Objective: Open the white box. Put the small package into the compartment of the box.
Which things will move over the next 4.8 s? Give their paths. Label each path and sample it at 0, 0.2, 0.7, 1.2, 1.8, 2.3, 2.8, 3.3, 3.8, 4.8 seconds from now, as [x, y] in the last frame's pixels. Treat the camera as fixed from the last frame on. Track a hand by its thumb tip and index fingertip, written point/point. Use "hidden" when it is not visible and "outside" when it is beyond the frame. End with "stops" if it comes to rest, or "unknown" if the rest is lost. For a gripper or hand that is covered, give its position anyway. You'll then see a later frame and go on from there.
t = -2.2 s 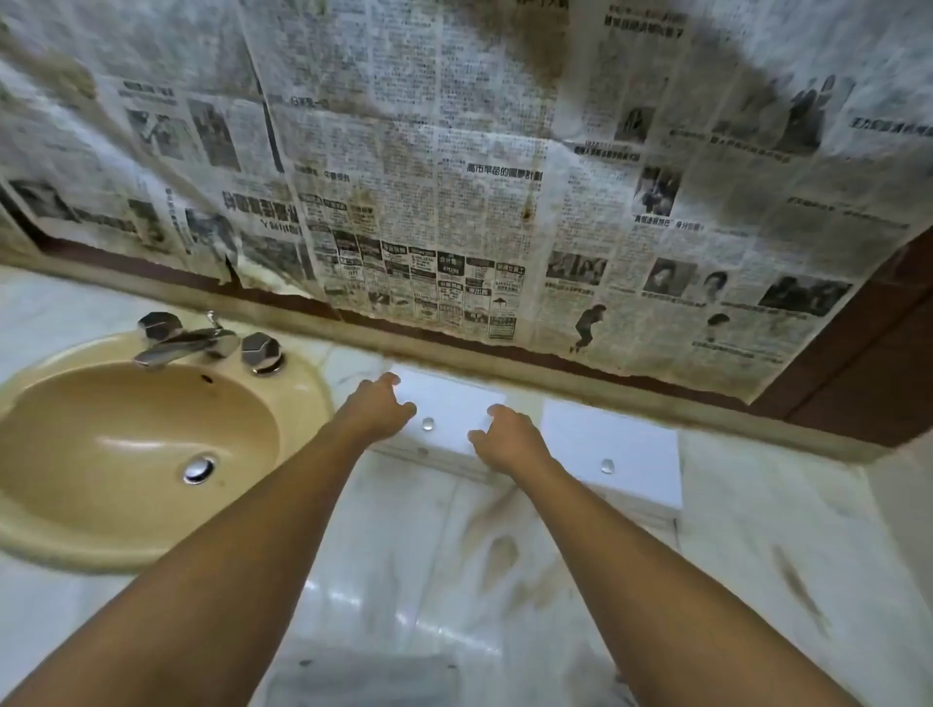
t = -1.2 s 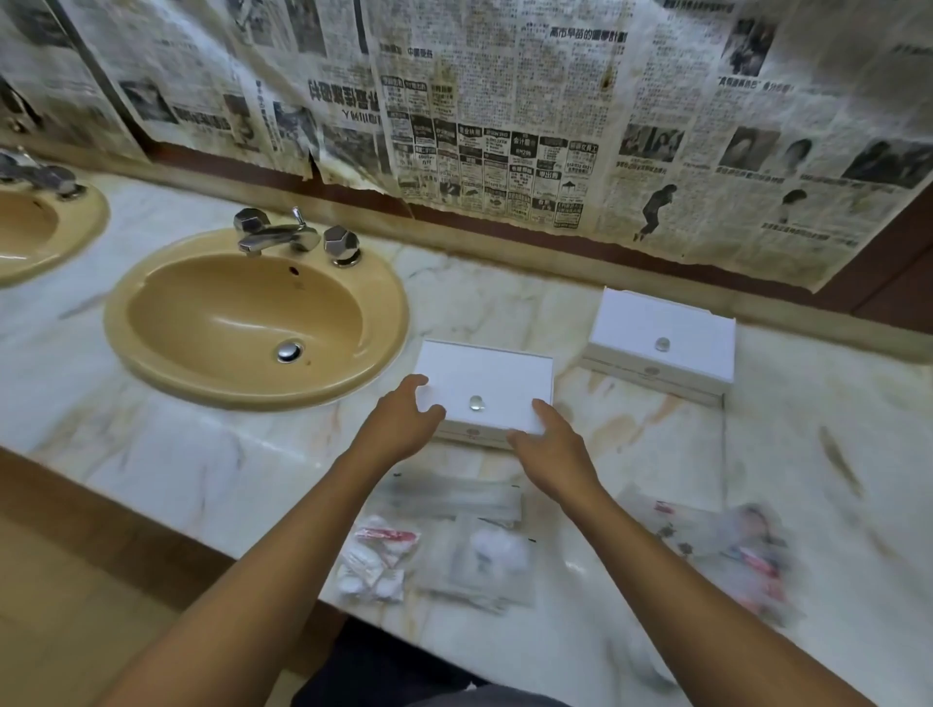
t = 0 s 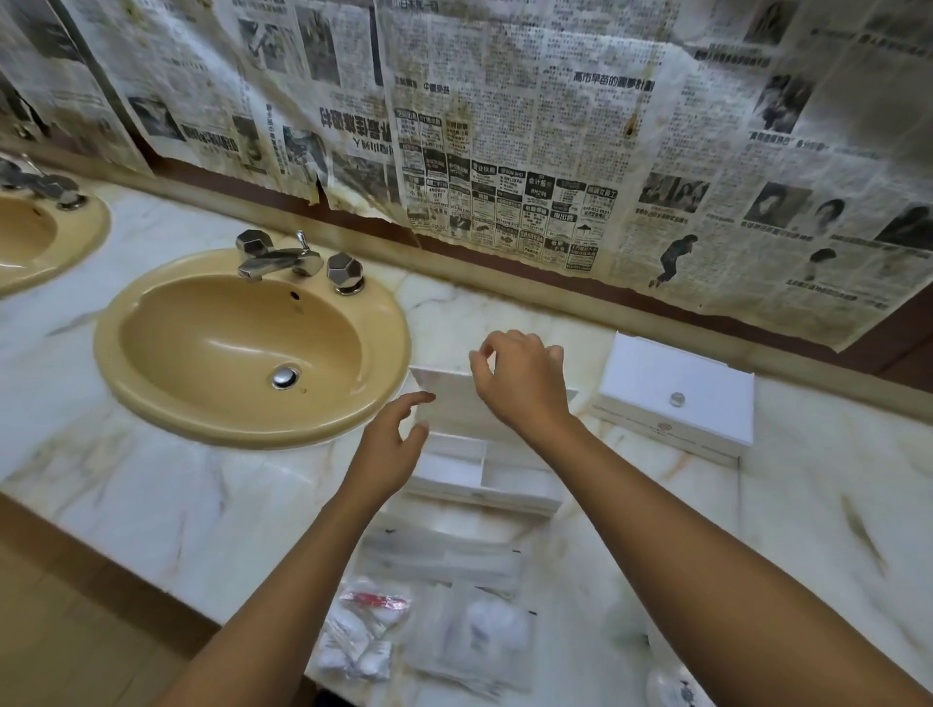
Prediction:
white hinged box: [485, 449] [486, 434] [490, 429] stops
frosted amenity sachet: [488, 634] [488, 634] [488, 634] [483, 640] [470, 571] [436, 445] [444, 460] [437, 459] [447, 454] [443, 454]
left hand: [423, 420]/[436, 395] [426, 411]/[439, 378] [417, 422]/[434, 380] [413, 435]/[434, 390] [404, 443]/[430, 399] [405, 417]/[427, 395] [403, 429]/[425, 406] stops
right hand: [480, 348]/[485, 359] [488, 333]/[487, 331] [435, 489]/[430, 484] [465, 573]/[441, 554] [487, 513]/[471, 524] [443, 403]/[430, 405] [436, 454]/[421, 457] [436, 444]/[436, 445] [417, 454]/[425, 478] [454, 602]/[440, 595]

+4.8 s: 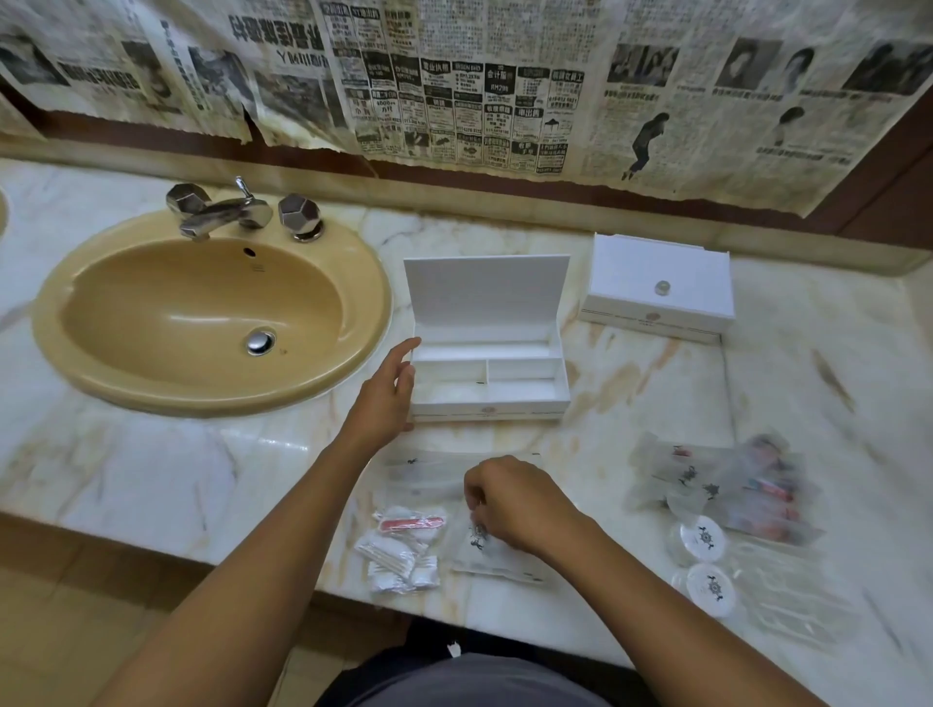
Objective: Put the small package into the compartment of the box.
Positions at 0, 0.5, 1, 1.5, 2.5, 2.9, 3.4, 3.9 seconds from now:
frosted sachet with black logo: [493, 545] [494, 542] [492, 539] [460, 424] [444, 383] stops
right hand: [488, 508]/[474, 505] [485, 508]/[459, 481] [498, 517]/[478, 490] [473, 389]/[461, 385] [440, 364]/[441, 368] [441, 373]/[436, 379] [419, 380]/[439, 401] [432, 382]/[437, 387]

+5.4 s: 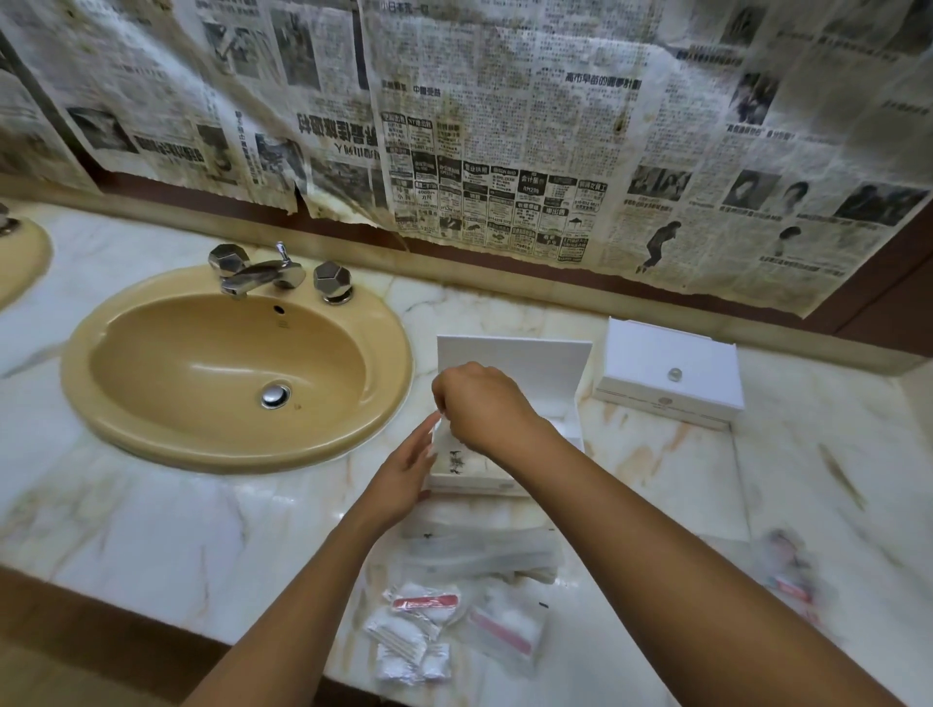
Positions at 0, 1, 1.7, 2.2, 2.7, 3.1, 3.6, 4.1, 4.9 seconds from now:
frosted sachet with cotton and red strip: [504, 627] [504, 627] [504, 627] [505, 624] [506, 621] [506, 619] [492, 588] [485, 450] [453, 454]
right hand: [472, 404]/[450, 403] [446, 457]/[450, 463] [437, 457]/[451, 481] [416, 573]/[427, 554] [449, 602]/[442, 586] [493, 606]/[478, 562] [505, 582]/[487, 560] [485, 436]/[474, 441] [460, 440]/[462, 436]

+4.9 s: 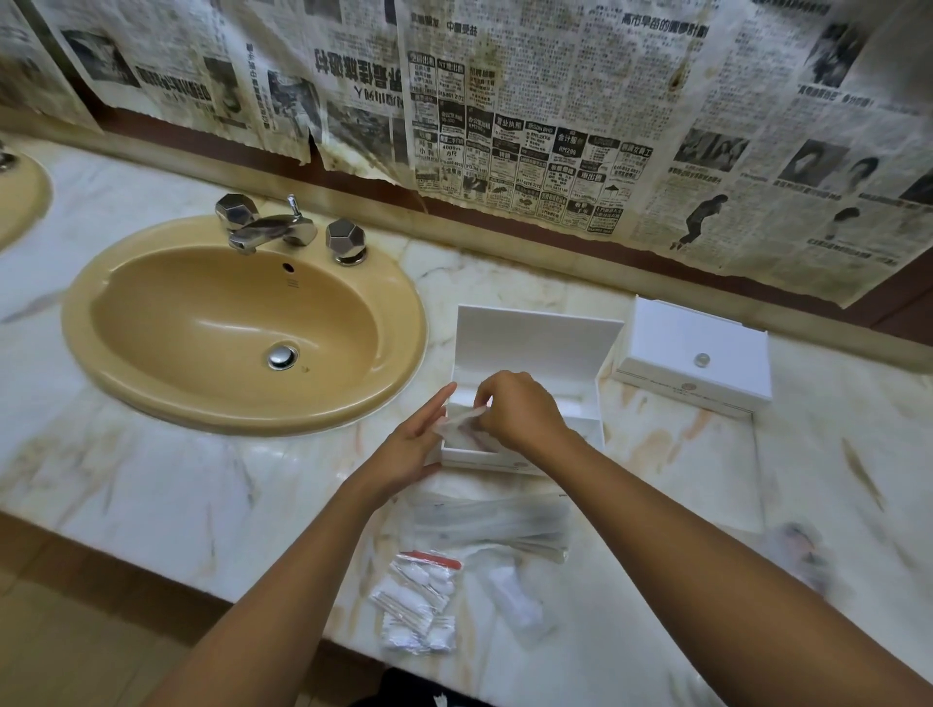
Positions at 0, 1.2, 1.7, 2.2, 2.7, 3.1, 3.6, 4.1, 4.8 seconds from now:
frosted sachet with cotton and red strip: [466, 429] [468, 432] [479, 431] [486, 434] [486, 434] [486, 434] hidden hidden hidden
frosted sachet with cotton: [515, 596] [515, 596] [515, 596] [523, 608] [503, 575] [505, 522] [494, 431] [473, 430] [477, 429]
right hand: [475, 415]/[477, 411] [475, 425]/[462, 424] [463, 440]/[461, 447] [495, 561]/[511, 543] [523, 560]/[504, 543] [521, 492]/[499, 479] [534, 414]/[519, 410] [499, 425]/[479, 434] [450, 436]/[471, 460]

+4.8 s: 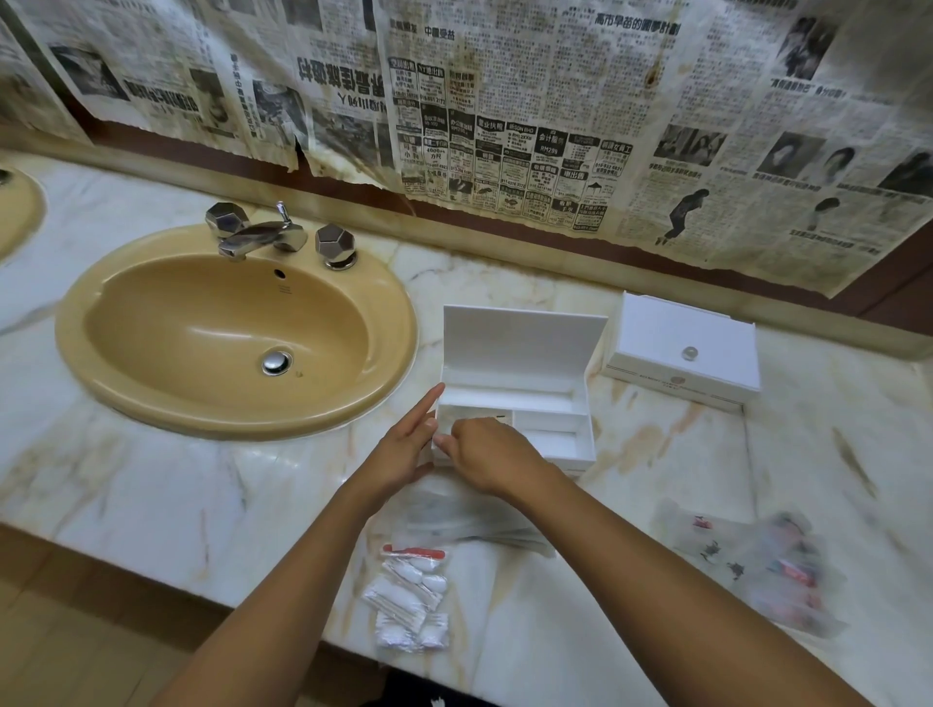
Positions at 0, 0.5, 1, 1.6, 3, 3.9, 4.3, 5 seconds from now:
small clear packet with red strip: [414, 554] [414, 554] [414, 554] [401, 555] [467, 544] [529, 412] [530, 435] [528, 442]
small clear packet of cotton swabs: [414, 577] [414, 577] [414, 577] [407, 577] [483, 559] stops
small clear packet of cotton swabs: [395, 601] [395, 601] [395, 601] [391, 605] [497, 600] stops
small clear packet of cotton swabs: [413, 631] [413, 631] [413, 631] [397, 633] [491, 612] stops
right hand: [439, 435]/[461, 458] [433, 445]/[459, 442] [439, 481]/[439, 472] [386, 633]/[391, 573] [467, 561]/[475, 565] [528, 404]/[523, 404] [546, 437]/[544, 442] [532, 435]/[527, 448]

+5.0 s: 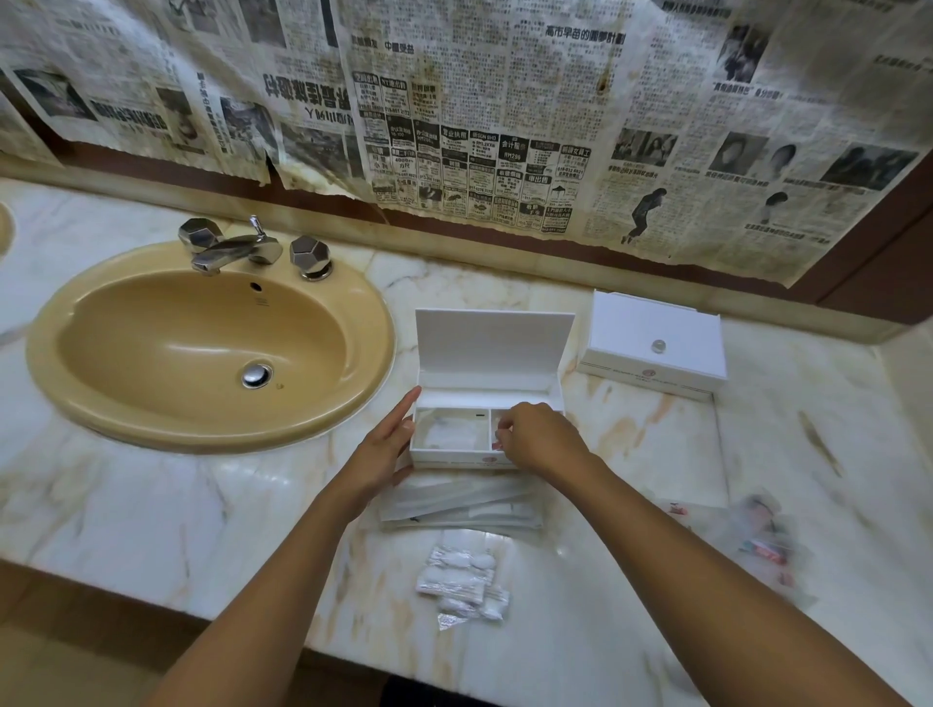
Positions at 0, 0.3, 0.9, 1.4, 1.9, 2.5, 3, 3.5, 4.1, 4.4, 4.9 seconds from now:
small clear packet of cotton swabs: [464, 554] [464, 554] [456, 553] [455, 537] [514, 409] [516, 428] [520, 432] [526, 436] [526, 436] hidden hidden
small clear packet of cotton swabs: [450, 585] [450, 585] [450, 585] [450, 585] [450, 585] [450, 585] [450, 585] [448, 563] [442, 555] [454, 475] [512, 427]
right hand: [508, 432]/[505, 446] [468, 437]/[461, 435] [475, 544]/[461, 530] [462, 536]/[462, 523] [545, 409]/[533, 410] [506, 436]/[521, 430] [496, 421]/[496, 425] [445, 516]/[440, 509] [472, 529]/[462, 536] [484, 455]/[470, 449] [539, 420]/[525, 418]

